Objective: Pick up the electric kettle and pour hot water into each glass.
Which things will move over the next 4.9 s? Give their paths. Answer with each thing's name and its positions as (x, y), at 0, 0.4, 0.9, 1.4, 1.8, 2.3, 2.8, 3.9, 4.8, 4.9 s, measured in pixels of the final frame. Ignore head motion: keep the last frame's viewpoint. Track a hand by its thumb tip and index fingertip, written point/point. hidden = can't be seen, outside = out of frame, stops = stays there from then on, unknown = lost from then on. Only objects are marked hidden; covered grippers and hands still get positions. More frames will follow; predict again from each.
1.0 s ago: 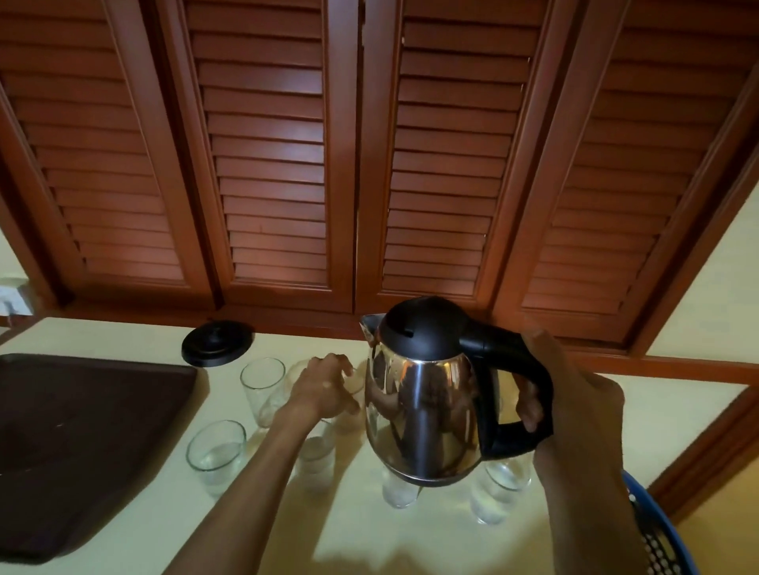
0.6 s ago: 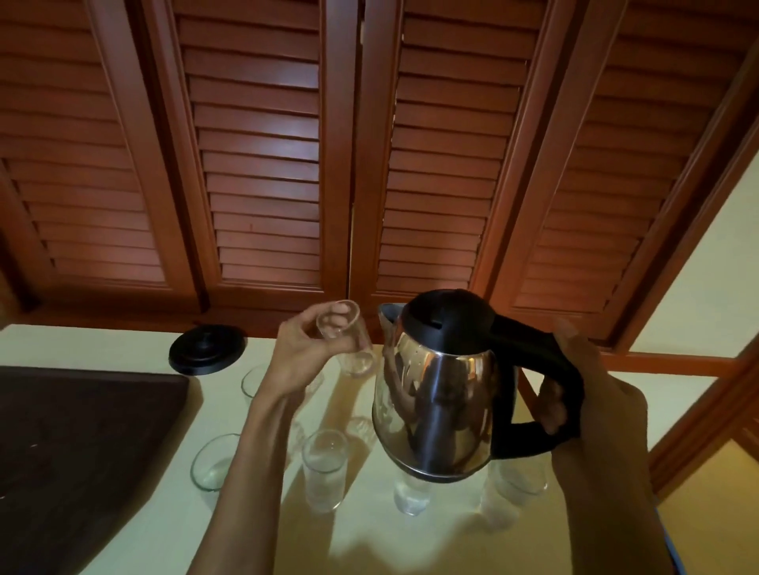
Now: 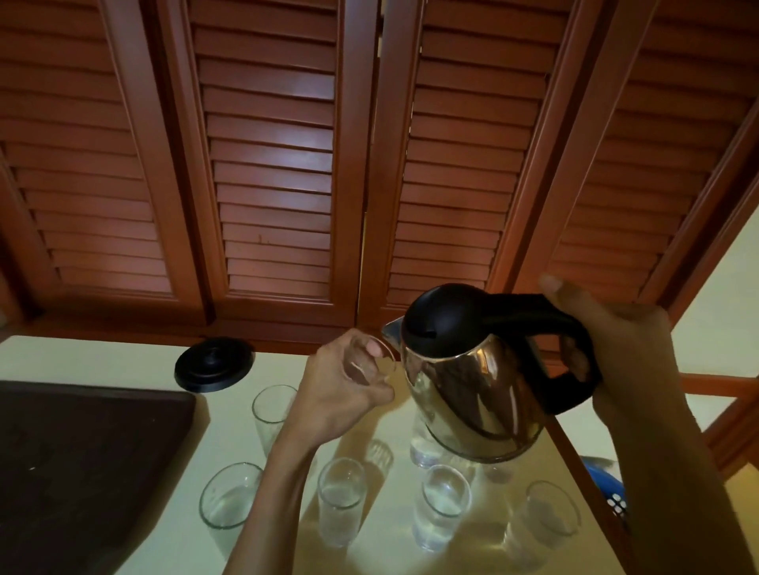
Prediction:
steel electric kettle with black handle: (472, 375) (484, 364) (507, 341) (526, 327) (533, 326) (534, 329) (531, 338) (487, 399) (459, 426) (457, 425)
small clear drinking glass: (365, 370) (377, 390) (384, 398) (387, 403) (385, 406) (385, 407) (389, 406) (377, 397) (366, 435) (368, 441)
left hand: (384, 397)/(380, 362) (397, 418)/(387, 380) (402, 422)/(391, 387) (398, 424)/(393, 394) (398, 427)/(393, 397) (397, 430)/(393, 398) (404, 427)/(395, 393) (407, 396)/(390, 371) (377, 423)/(364, 390) (376, 411)/(353, 369)
right hand: (561, 284)/(560, 311) (457, 256)/(490, 293) (444, 243)/(506, 275) (454, 225)/(500, 256) (461, 222)/(513, 253) (472, 220)/(524, 254) (483, 222)/(521, 255) (637, 337)/(620, 372) (597, 371)/(562, 389) (589, 366)/(561, 392)

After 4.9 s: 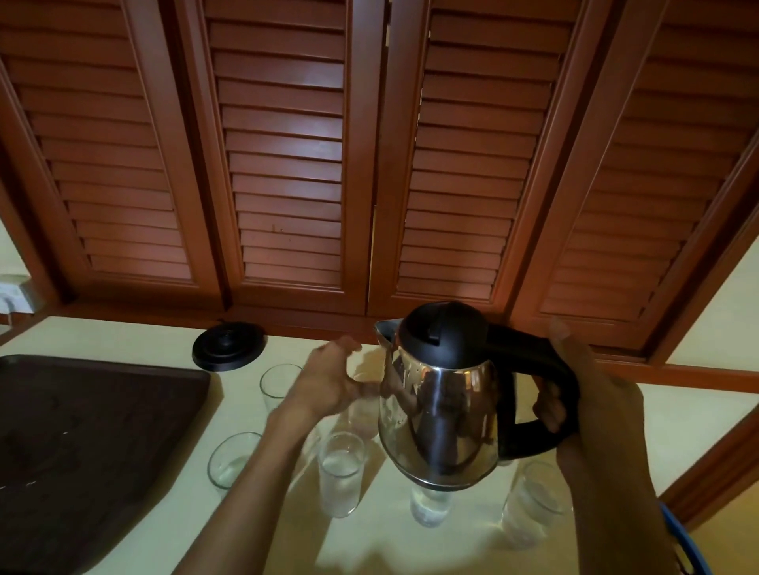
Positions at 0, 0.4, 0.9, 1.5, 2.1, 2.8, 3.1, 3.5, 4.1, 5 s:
steel electric kettle with black handle: (444, 396) (430, 396) (436, 372) (451, 323) (460, 278) (464, 267) (473, 265) (512, 282) (492, 343) (295, 321)
small clear drinking glass: (280, 391) (291, 399) (309, 297) (341, 361) (342, 369) (346, 370) (356, 371) (386, 379) (335, 388) (290, 407)
left hand: (377, 391)/(357, 351) (305, 413)/(307, 367) (315, 285)/(306, 264) (365, 380)/(360, 337) (371, 394)/(358, 350) (372, 398)/(359, 356) (378, 404)/(366, 358) (407, 408)/(392, 366) (367, 392)/(352, 356) (307, 406)/(310, 376)
right hand: (570, 338)/(549, 368) (554, 327)/(537, 351) (552, 304)/(540, 339) (451, 201)/(482, 254) (378, 187)/(442, 201) (367, 175)/(438, 176) (376, 173)/(443, 181) (402, 198)/(475, 212) (460, 218)/(514, 265) (374, 242)/(371, 281)

